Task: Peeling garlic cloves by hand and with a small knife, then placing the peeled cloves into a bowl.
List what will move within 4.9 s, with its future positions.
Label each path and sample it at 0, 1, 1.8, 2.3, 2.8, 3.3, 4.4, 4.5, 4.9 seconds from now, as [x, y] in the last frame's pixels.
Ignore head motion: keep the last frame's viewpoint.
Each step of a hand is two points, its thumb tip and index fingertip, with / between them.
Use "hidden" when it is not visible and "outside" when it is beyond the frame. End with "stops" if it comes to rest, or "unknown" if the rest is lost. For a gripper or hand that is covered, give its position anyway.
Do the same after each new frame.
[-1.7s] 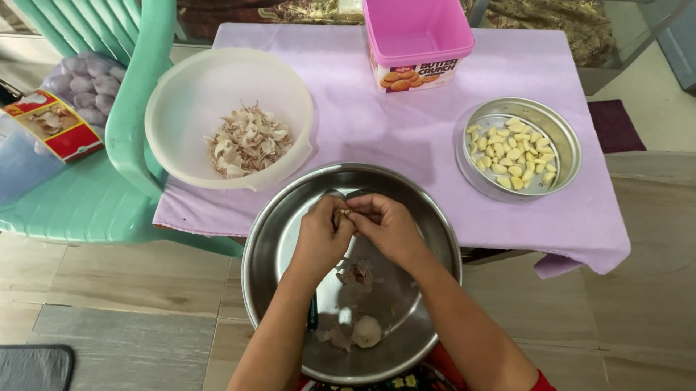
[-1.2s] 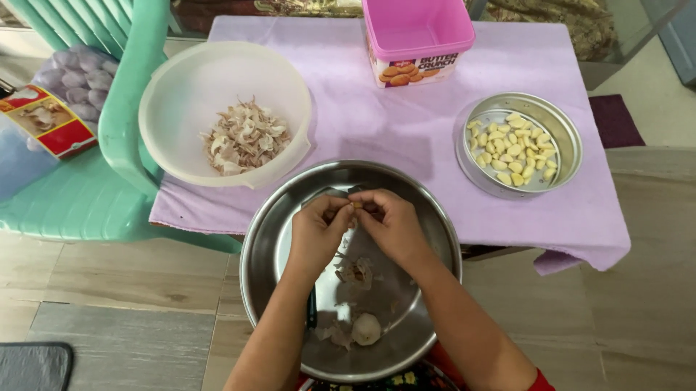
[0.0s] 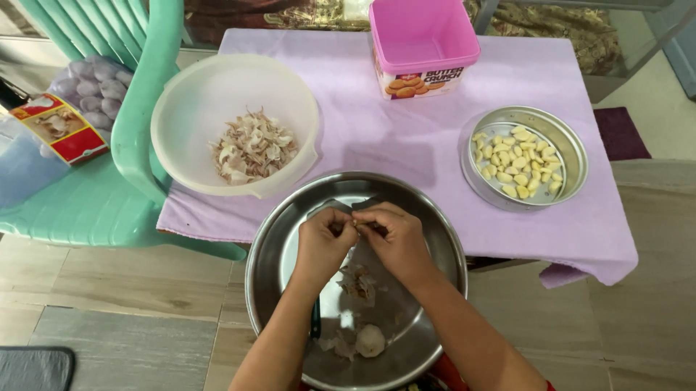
garlic clove: [355, 222] [366, 208] [357, 215] [355, 218] [352, 220] [359, 215] [379, 199] [375, 200] [364, 208]
left hand: [350, 226]/[354, 225] [338, 216]/[344, 216] [354, 217]/[355, 212] [350, 219]/[351, 215] [347, 220]/[348, 217] [351, 214]/[355, 214] [272, 161]/[277, 165] [244, 137]/[245, 143] [358, 204]/[357, 198]
right hand: [356, 225]/[351, 215] [364, 213]/[368, 199] [356, 218]/[354, 206] [358, 219]/[352, 206] [356, 223]/[351, 211] [356, 219]/[356, 207] [379, 202]/[381, 189] [374, 202]/[377, 192] [362, 211]/[369, 200]

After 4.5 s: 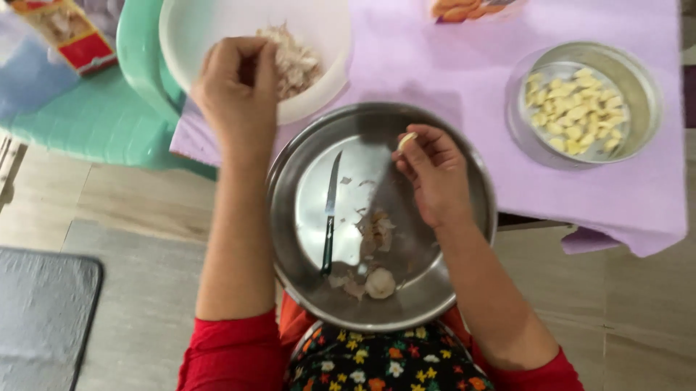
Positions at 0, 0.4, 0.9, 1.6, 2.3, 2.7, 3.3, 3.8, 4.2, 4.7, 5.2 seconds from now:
garlic clove: [407, 140] [396, 147] [388, 160] [386, 155] [401, 146] [393, 150] stops
left hand: [266, 46]/[268, 53] [390, 141]/[389, 134] [381, 162]/[383, 161] [374, 159]/[376, 163] [361, 149]/[371, 152] [379, 152]/[383, 146] [372, 154]/[375, 154] [372, 156]/[375, 157] [379, 158]/[382, 160] [369, 156]/[375, 155] [388, 155]/[383, 144]
right hand: [406, 143]/[410, 131] [393, 151]/[402, 138] [387, 161]/[387, 148] [385, 161]/[389, 149] [402, 152]/[407, 140] [392, 160]/[400, 149] [392, 158]/[393, 147] [396, 155]/[392, 142] [390, 162]/[393, 145] [399, 159]/[397, 135] [394, 165]/[392, 140]

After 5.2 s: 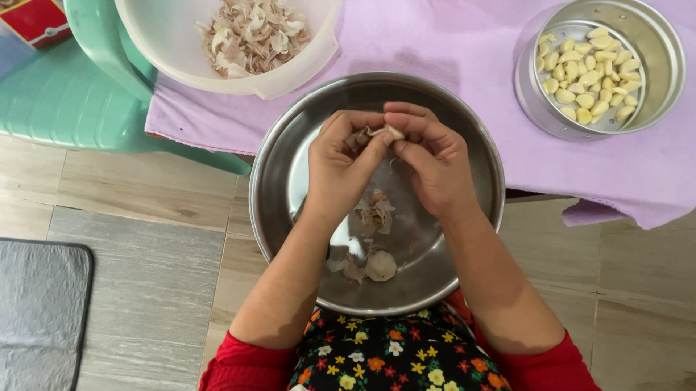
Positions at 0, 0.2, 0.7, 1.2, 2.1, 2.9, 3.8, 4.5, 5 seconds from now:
garlic clove: [393, 131] [393, 124] [396, 125] [396, 125] [428, 100] hidden hidden hidden hidden
clump of papery garlic husks: [374, 212] [374, 212] [374, 212] [374, 212] [374, 212] [385, 218] [357, 130] hidden hidden
left hand: [387, 133]/[381, 120] [386, 131]/[382, 126] [377, 127]/[376, 130] [383, 131]/[378, 133] outside [381, 221]/[386, 205] [369, 139]/[355, 117] [381, 152]/[385, 147] [376, 156]/[381, 151]
right hand: [394, 143]/[391, 115] [397, 137]/[402, 107] [403, 131]/[398, 108] [403, 128]/[393, 111] [442, 104]/[436, 85] [552, 92]/[587, 68] [377, 205]/[372, 195] [385, 156]/[389, 142] [387, 153]/[386, 140]

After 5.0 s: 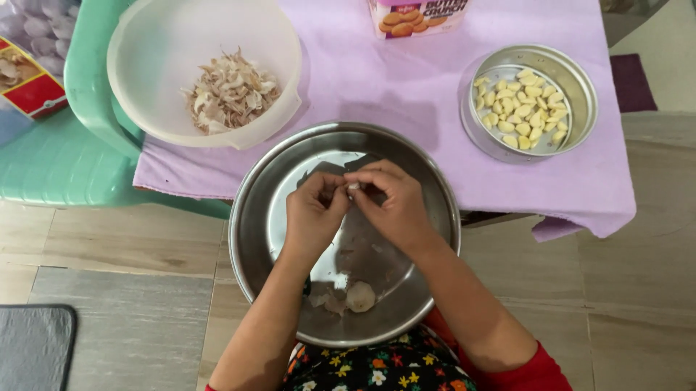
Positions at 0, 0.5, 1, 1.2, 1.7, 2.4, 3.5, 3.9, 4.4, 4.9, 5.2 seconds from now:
garlic clove: [352, 187] [344, 192] [358, 179] [359, 175] [359, 177] [359, 179] [352, 192] [362, 175] [356, 178] [354, 181] [352, 183]
left hand: [341, 191]/[346, 186] [335, 195]/[342, 190] [346, 187]/[351, 181] [352, 185]/[355, 181] [349, 188]/[352, 185] [346, 189]/[348, 190] [313, 173]/[313, 173] [346, 185]/[350, 182] [348, 185]/[350, 180] [342, 187]/[346, 182] [341, 187]/[344, 183]
right hand: [347, 188]/[345, 176] [345, 192]/[333, 183] [355, 176]/[353, 167] [355, 176]/[355, 165] [352, 184]/[354, 169] [350, 183]/[352, 170] [355, 192]/[351, 174] [367, 175]/[362, 163] [354, 178]/[356, 168] [349, 184]/[354, 173] [349, 185]/[352, 173]

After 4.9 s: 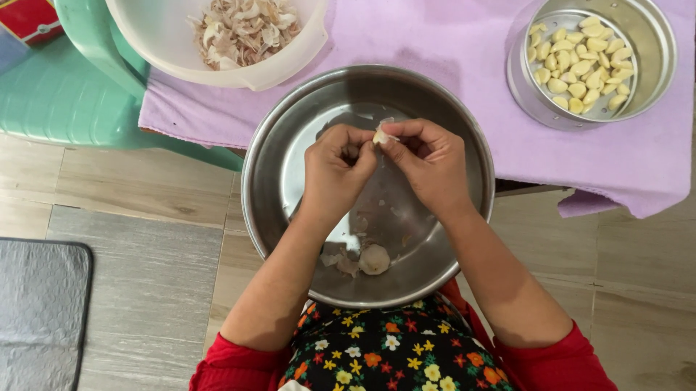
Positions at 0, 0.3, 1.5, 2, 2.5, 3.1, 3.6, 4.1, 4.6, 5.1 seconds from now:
left hand: [368, 142]/[372, 138] [366, 143]/[370, 138] [365, 137]/[368, 140] [367, 138]/[367, 142] [361, 140]/[369, 144] [372, 142]/[367, 129] [372, 140]/[375, 136] [359, 137]/[363, 138] [361, 141]/[362, 140] [354, 137]/[356, 132]
right hand: [376, 139]/[383, 127] [376, 140]/[381, 127] [377, 137]/[382, 126] [383, 139]/[382, 124] [385, 137]/[380, 124] [377, 140]/[379, 126] [375, 142]/[374, 127] [386, 135]/[385, 120] [392, 131]/[392, 118] [383, 150]/[391, 119]

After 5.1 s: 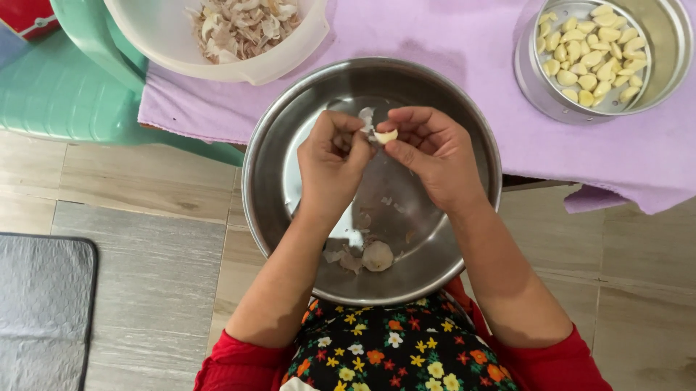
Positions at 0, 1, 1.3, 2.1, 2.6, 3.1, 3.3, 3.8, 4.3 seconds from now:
left hand: [357, 133]/[359, 127] [375, 141]/[378, 142] [374, 141]/[378, 141] [370, 136]/[376, 134] [380, 139]/[383, 132] [372, 138]/[376, 131] [367, 137]/[371, 130] [363, 133]/[370, 129] [372, 135]/[376, 132]

